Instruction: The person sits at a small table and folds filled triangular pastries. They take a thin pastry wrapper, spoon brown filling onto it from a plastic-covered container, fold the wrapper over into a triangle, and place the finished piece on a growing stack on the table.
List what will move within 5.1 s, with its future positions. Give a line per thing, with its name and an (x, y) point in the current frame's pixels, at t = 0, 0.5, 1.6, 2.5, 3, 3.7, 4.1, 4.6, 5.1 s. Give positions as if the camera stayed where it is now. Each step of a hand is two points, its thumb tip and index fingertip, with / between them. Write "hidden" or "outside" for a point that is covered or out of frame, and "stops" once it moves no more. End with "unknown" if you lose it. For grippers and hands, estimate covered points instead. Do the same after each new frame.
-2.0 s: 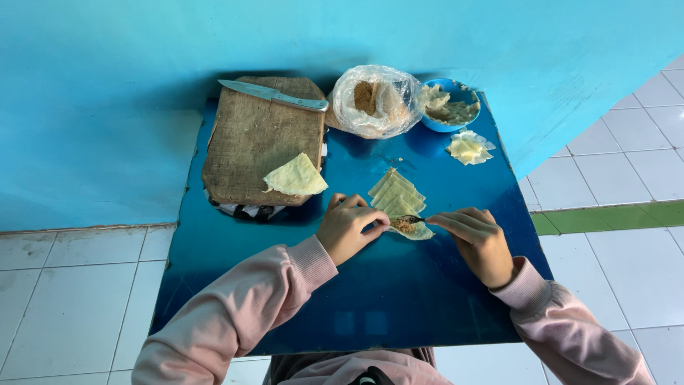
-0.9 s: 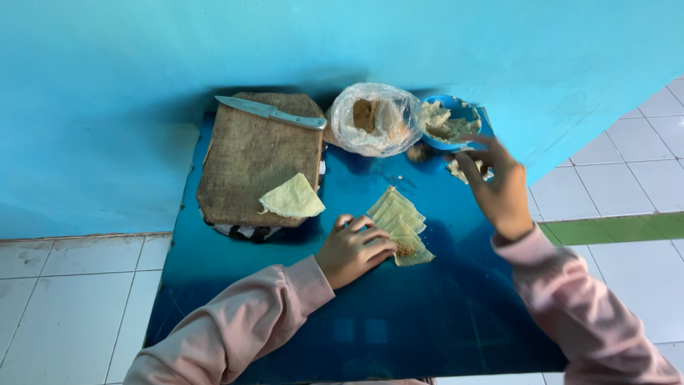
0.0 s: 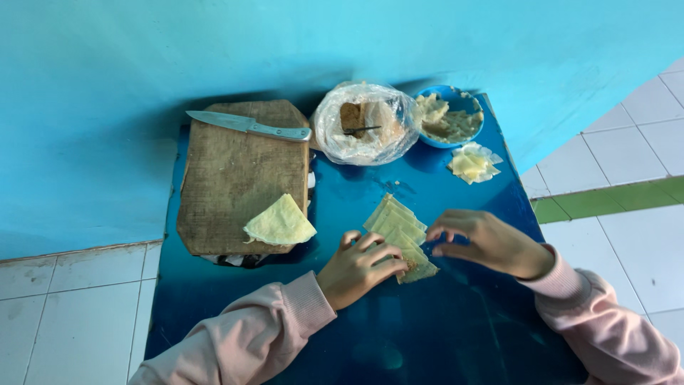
left hand: (392, 273)/(402, 269) (397, 277)/(401, 267) (395, 277)/(394, 266) (394, 278)/(396, 265) (394, 287)/(395, 267) (398, 268)/(396, 263) (397, 276)/(392, 266) (394, 269)/(391, 262) (394, 264)/(389, 258)
right hand: (434, 253)/(428, 236) (432, 272)/(432, 261) (421, 279)/(413, 263) (427, 280)/(413, 266) (424, 285)/(411, 270) (416, 267)/(414, 255) (420, 273)/(412, 263) (414, 271)/(413, 258) (421, 262)/(412, 255)

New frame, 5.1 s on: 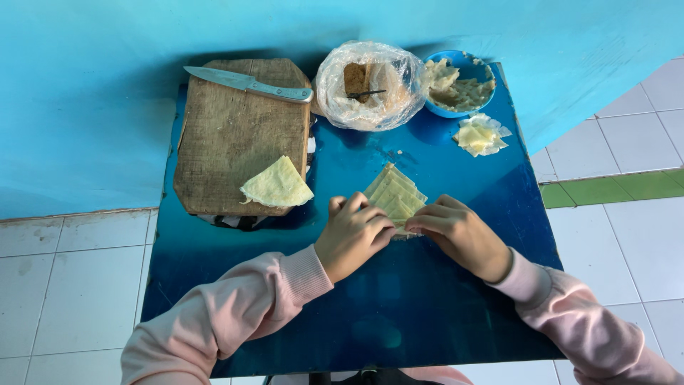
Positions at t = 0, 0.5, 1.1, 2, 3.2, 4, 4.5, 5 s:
thin pale pastry wrapper: (401, 222) (399, 222) (400, 224) (399, 217) (399, 215) (398, 207) (396, 198) (397, 186)
left hand: (392, 235)/(387, 229) (398, 232)/(383, 225) (392, 236)/(383, 226) (392, 224)/(379, 219) (397, 224)/(392, 216) (395, 219)/(393, 207) (390, 214)/(393, 184) (389, 216)/(392, 179)
right hand: (419, 235)/(410, 227) (411, 226)/(415, 221) (418, 236)/(412, 225) (410, 221)/(410, 208) (409, 226)/(402, 214) (409, 219)/(404, 206) (409, 212)/(400, 197) (404, 193)/(403, 181)

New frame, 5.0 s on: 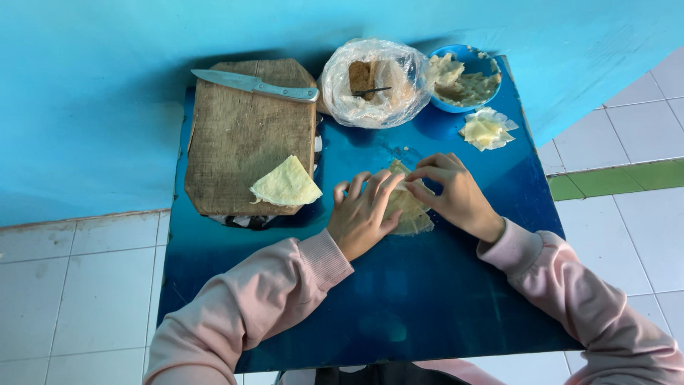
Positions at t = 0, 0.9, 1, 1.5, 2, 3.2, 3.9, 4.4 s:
thin pale pastry wrapper: (404, 182) (487, 350) (470, 334) hidden hidden hidden hidden hidden
left hand: (397, 211)/(398, 175) (372, 190)/(382, 169) (369, 188)/(378, 169) (360, 189)/(369, 174) (359, 217)/(367, 202) (386, 223)/(397, 216) (389, 230)/(399, 224) (383, 227)/(393, 224)
right hand: (411, 189)/(410, 177) (495, 347)/(483, 337) (473, 326)/(463, 320) (436, 288)/(430, 288) (432, 293)/(428, 294) (373, 100)/(370, 81) (384, 94)/(369, 77) (387, 83)/(380, 75)

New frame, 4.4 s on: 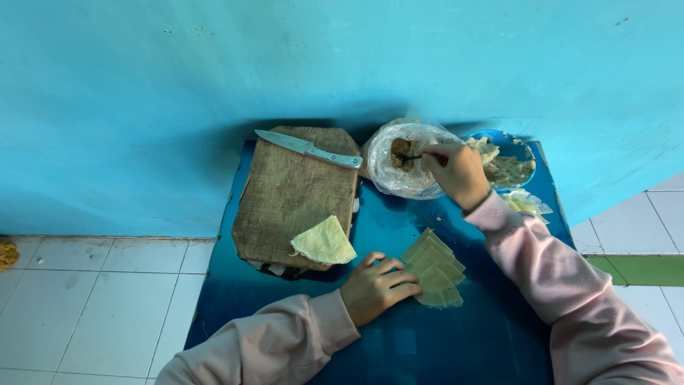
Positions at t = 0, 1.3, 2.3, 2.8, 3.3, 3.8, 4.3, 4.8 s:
small dark metal spoon: (413, 157) (456, 207) (446, 279) (448, 279) (461, 239) (416, 161) (405, 162) (405, 162)
left hand: (408, 293)/(418, 291) (409, 291)/(411, 287) (415, 285)/(406, 278) (415, 284)/(407, 279) (416, 284)/(412, 279) (417, 289)/(417, 278) (419, 291)/(430, 274) (416, 299)/(426, 289)
right hand: (423, 155)/(417, 148) (486, 209)/(478, 202) (473, 290)/(465, 280) (475, 287)/(470, 275) (494, 248)/(487, 236) (426, 166)/(429, 154) (459, 295)/(459, 281) (458, 299)/(459, 290)

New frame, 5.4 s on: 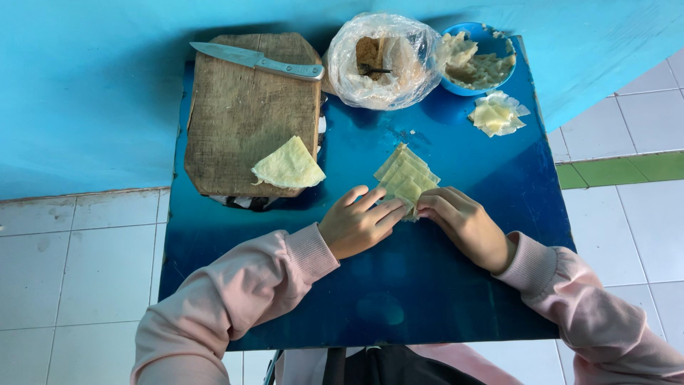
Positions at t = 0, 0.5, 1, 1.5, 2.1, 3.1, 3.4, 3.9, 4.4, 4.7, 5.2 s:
left hand: (393, 222)/(402, 208) (391, 224)/(402, 210) (391, 223)/(405, 207) (390, 222)/(403, 208) (402, 225)/(402, 209) (404, 208)/(400, 201) (397, 211)/(399, 202) (397, 211)/(397, 205) (399, 209)/(396, 200) (401, 205)/(395, 196) (400, 206)/(398, 201)
right hand: (420, 219)/(420, 207) (423, 220)/(420, 206) (422, 223)/(415, 207) (437, 228)/(413, 215) (423, 215)/(419, 204) (415, 209)/(416, 199) (422, 207)/(418, 199) (418, 214)/(416, 204) stops

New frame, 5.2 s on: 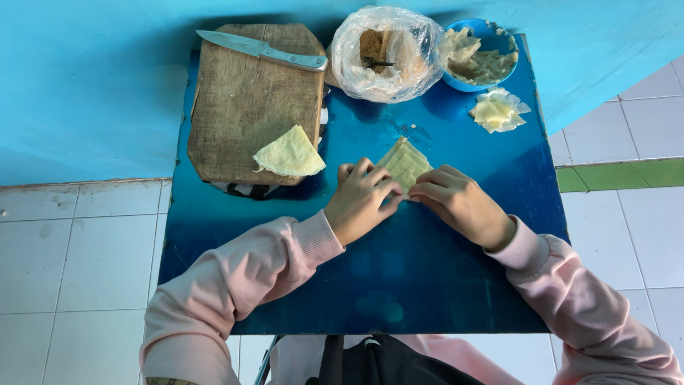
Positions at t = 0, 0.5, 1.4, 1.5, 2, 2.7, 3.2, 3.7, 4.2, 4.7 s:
right hand: (415, 203)/(415, 193) (416, 204)/(412, 193) (411, 193)/(410, 190) (408, 194)/(410, 190) (410, 195)/(411, 188) (420, 200)/(422, 191) (418, 195)/(417, 186) (416, 194)/(415, 184) (416, 196)/(413, 185) (416, 189)/(414, 185)

